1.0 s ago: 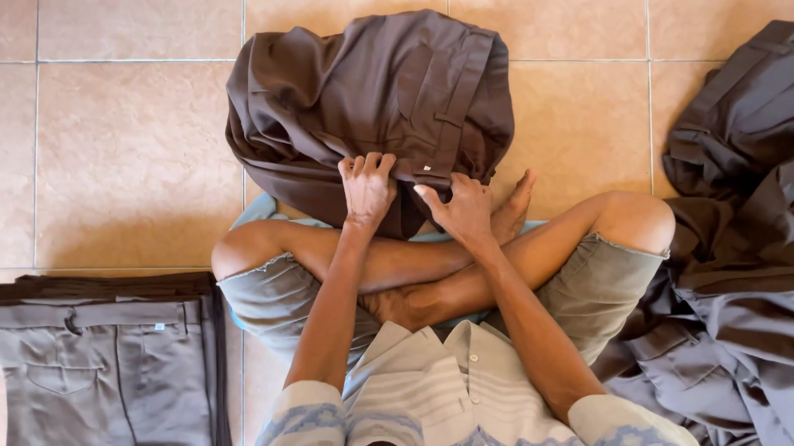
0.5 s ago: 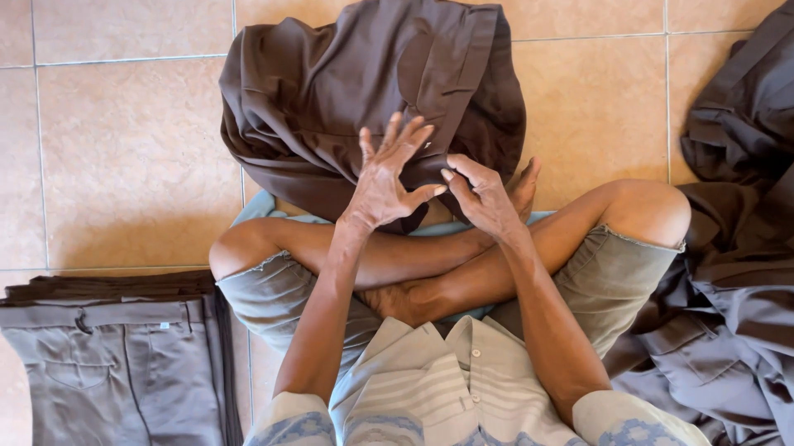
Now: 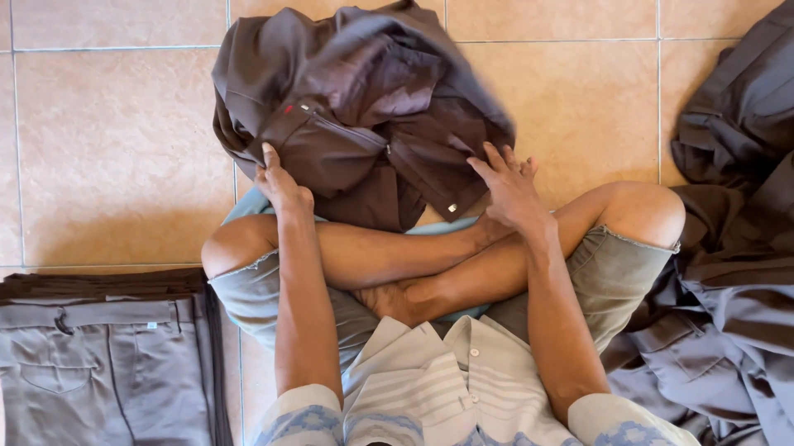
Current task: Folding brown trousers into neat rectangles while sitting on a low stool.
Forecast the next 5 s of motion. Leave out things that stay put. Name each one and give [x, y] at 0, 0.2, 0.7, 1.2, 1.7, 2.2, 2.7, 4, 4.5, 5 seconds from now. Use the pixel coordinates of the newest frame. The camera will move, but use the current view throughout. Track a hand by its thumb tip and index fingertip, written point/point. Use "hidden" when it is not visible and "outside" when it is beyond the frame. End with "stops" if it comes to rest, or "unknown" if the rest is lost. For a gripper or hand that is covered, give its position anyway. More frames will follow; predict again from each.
brown trousers: [360, 111] [357, 115] [367, 125] [363, 109] [360, 107] [334, 95] [292, 107] [351, 101] [387, 144] [390, 136]
left hand: [267, 135]/[259, 150] [267, 145]/[256, 152] [358, 61]/[357, 60] [451, 110]/[456, 96] [469, 127]/[474, 116] [286, 67]/[275, 67] [199, 124]/[203, 125] [171, 168]/[151, 173] [176, 175]/[163, 179] [171, 168]/[159, 176]
right hand: [496, 211]/[473, 163] [495, 192]/[472, 154] [484, 147]/[510, 174] [485, 164]/[489, 149] [487, 161]/[486, 146] [464, 161]/[470, 138] [376, 183]/[374, 151] [477, 120]/[491, 103] [538, 158]/[531, 103] [500, 145]/[502, 133]

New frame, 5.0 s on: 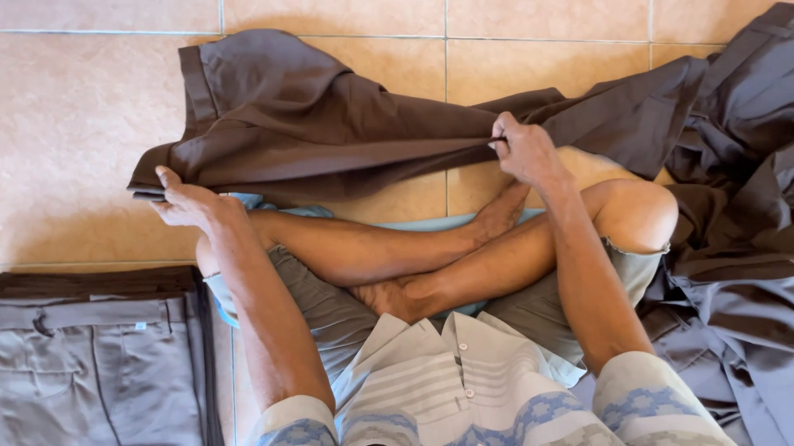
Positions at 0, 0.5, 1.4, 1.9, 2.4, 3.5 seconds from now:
brown trousers: [391, 134] [394, 133] [392, 138] [393, 135] [404, 126] [362, 115]
left hand: [162, 163]/[149, 172] [160, 171]/[153, 176] [163, 170]/[151, 176] [162, 174]/[153, 178] [172, 153]/[154, 211] [216, 104]/[226, 83]
right hand: [499, 145]/[501, 133] [514, 151]/[486, 140] [456, 163]/[456, 153] [462, 153]/[461, 150] [494, 120]/[486, 118] [520, 107]/[512, 109]

